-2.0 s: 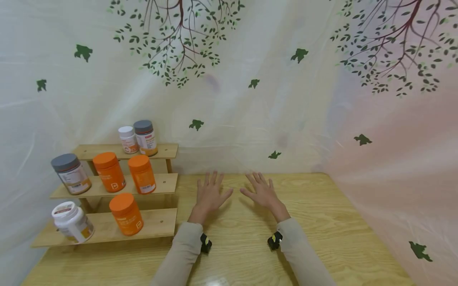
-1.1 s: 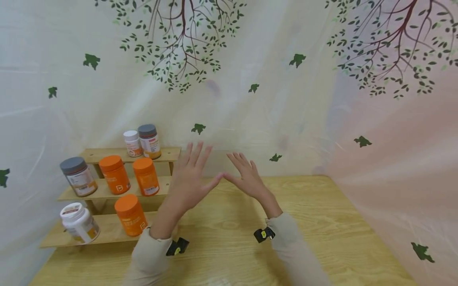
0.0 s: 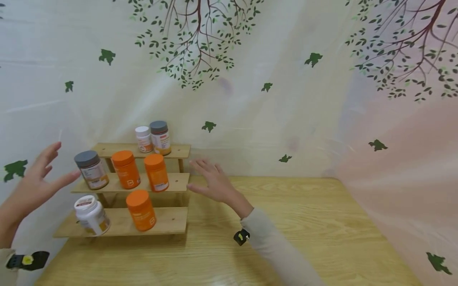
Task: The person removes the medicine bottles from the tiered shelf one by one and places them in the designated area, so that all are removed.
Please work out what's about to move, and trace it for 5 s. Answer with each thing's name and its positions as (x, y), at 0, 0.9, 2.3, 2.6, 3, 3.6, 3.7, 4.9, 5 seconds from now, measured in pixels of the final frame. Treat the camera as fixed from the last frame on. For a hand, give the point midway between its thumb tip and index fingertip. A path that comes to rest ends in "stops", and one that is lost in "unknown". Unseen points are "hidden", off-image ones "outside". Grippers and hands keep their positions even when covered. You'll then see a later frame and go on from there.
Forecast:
wooden three-tier shelf: (132, 189) (132, 189) (141, 192) (148, 193) (164, 192) (191, 191) (195, 191) (227, 185) (227, 185)
small white bottle with orange label: (144, 140) (144, 140) (152, 141) (158, 143) (171, 143) (197, 143) (201, 142) (232, 138) (231, 138)
gray-lidded bottle with white and orange label: (161, 138) (161, 138) (169, 140) (176, 141) (189, 141) (214, 141) (218, 140) (249, 138) (249, 138)
left hand: (71, 156) (84, 183) (92, 188) (100, 190) (115, 190) (145, 187) (150, 186) (185, 179) (185, 179)
right hand: (189, 173) (181, 181) (192, 185) (199, 185) (213, 185) (238, 185) (241, 184) (271, 179) (273, 179)

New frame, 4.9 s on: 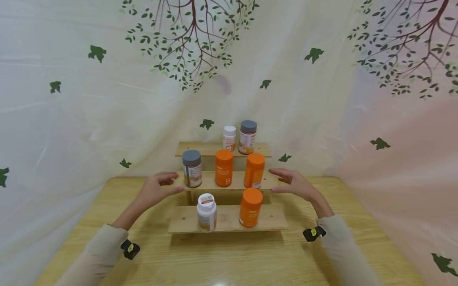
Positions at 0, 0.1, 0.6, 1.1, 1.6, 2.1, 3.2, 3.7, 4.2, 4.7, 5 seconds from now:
left hand: (181, 182) (182, 182) (181, 181) (181, 181) (181, 180) (176, 143) (230, 122) (229, 128) (230, 130) stops

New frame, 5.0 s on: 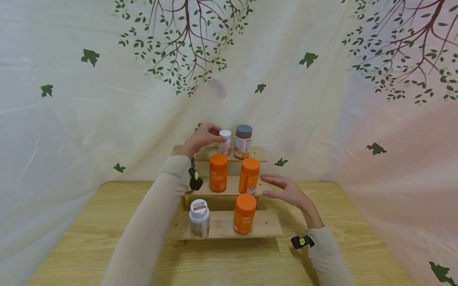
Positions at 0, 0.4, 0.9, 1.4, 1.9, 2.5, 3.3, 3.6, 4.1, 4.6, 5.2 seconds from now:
small white bottle with orange label: (225, 143) (224, 143) (222, 142) (219, 139) (213, 135) (202, 136) (162, 152) (152, 160) (142, 170) (132, 175) (121, 182)
left hand: (225, 135) (225, 136) (221, 135) (219, 130) (212, 126) (199, 128) (160, 144) (149, 153) (140, 163) (130, 170) (120, 177)

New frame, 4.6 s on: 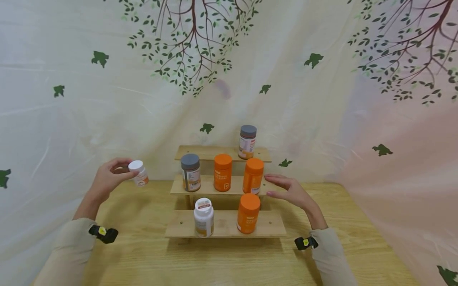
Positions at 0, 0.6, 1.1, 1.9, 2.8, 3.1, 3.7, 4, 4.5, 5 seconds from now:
small white bottle with orange label: (139, 173) (128, 180) (125, 183) (124, 187) stops
left hand: (136, 168) (127, 175) (125, 178) (124, 182) (123, 182) (123, 182) (119, 162) (130, 148) (167, 129) (199, 121)

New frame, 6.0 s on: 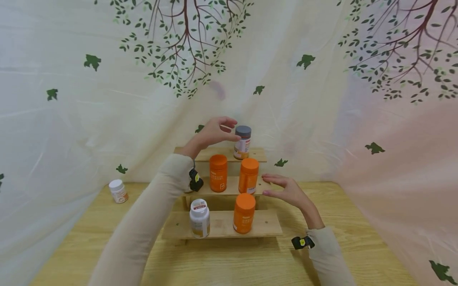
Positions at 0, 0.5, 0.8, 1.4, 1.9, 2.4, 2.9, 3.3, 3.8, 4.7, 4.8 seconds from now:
gray-lidded bottle with white and orange label: (242, 142) (242, 142) (242, 142) (242, 142) (242, 142) (241, 142) (239, 139) (236, 137) (233, 133) (213, 134) (210, 135)
left hand: (239, 131) (240, 131) (241, 131) (242, 133) (243, 132) (243, 132) (240, 128) (237, 126) (233, 122) (212, 121) (208, 122)

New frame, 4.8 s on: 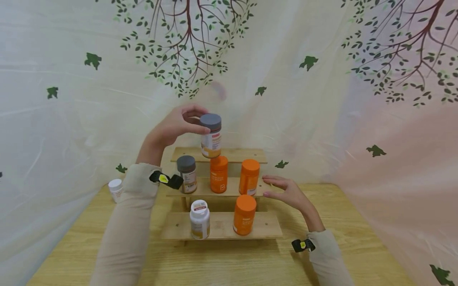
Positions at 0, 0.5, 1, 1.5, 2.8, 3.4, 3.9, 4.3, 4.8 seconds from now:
gray-lidded bottle with white and orange label: (211, 136) (189, 137) (161, 143) (147, 154) (135, 180) (135, 184) (137, 188) (134, 192) (131, 194)
left hand: (210, 123) (185, 124) (157, 130) (144, 143) (132, 171) (133, 176) (134, 179) (132, 183) (128, 184)

